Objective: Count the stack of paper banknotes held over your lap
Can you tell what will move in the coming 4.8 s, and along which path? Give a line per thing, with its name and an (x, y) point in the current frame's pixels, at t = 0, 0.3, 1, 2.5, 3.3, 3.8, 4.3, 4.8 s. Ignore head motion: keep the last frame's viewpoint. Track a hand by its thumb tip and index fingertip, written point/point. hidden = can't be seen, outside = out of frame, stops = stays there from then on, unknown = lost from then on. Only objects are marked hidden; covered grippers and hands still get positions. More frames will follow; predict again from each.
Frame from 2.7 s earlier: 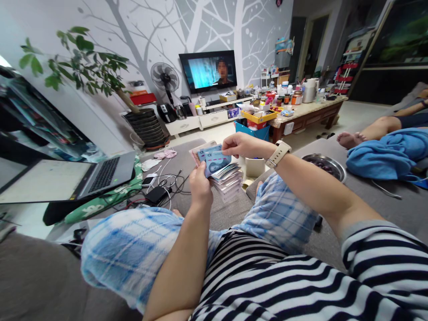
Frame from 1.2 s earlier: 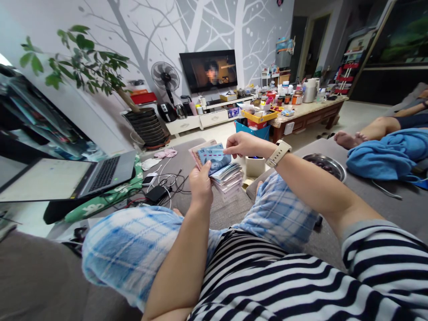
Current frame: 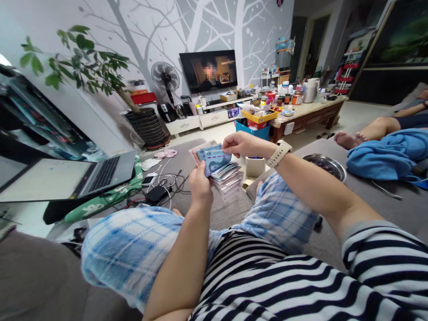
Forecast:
stack of paper banknotes: (219, 167) (219, 167) (219, 168) (218, 175) (222, 213) (225, 213) stops
left hand: (204, 161)/(208, 161) (205, 162)/(208, 161) (205, 161)/(208, 162) (206, 168)/(210, 163) (208, 204)/(213, 204) (211, 203)/(217, 200) (213, 201)/(215, 198) (214, 204)/(217, 201)
right hand: (225, 152)/(226, 154) (225, 153)/(225, 154) (224, 155)/(225, 157) (219, 158)/(226, 158) (230, 197)/(231, 200) (235, 198)/(234, 198) (241, 193)/(236, 199) (234, 199)/(237, 197)

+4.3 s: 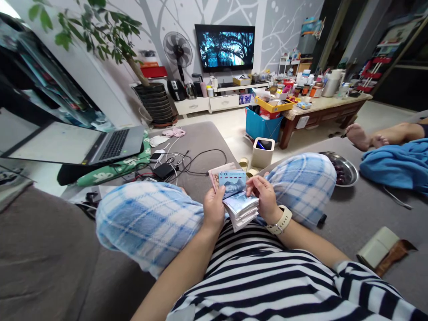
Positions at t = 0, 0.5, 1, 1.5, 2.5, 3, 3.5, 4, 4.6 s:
stack of paper banknotes: (235, 195) (238, 196) (239, 198) (236, 197) (235, 197) (235, 197) (235, 196) (235, 195) (232, 139)
left hand: (226, 183)/(227, 180) (225, 186)/(228, 184) (227, 188)/(230, 187) (221, 184)/(225, 186) (223, 184)/(228, 185) (223, 184)/(227, 184) (225, 183)/(228, 182) (226, 183)/(228, 181) (221, 127)/(221, 125)
right hand: (254, 179)/(248, 184) (246, 183)/(248, 183) (245, 184)/(248, 185) (245, 186)/(248, 186) (247, 183)/(247, 185) (250, 180)/(246, 186) (244, 186)/(248, 184) (244, 183)/(247, 187) (240, 122)/(242, 128)

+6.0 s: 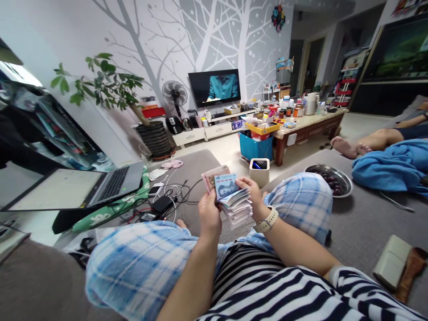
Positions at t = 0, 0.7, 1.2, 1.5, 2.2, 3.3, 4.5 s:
left hand: (218, 189)/(220, 184) (216, 188)/(221, 191) (214, 188)/(218, 194) (218, 188)/(222, 187) stops

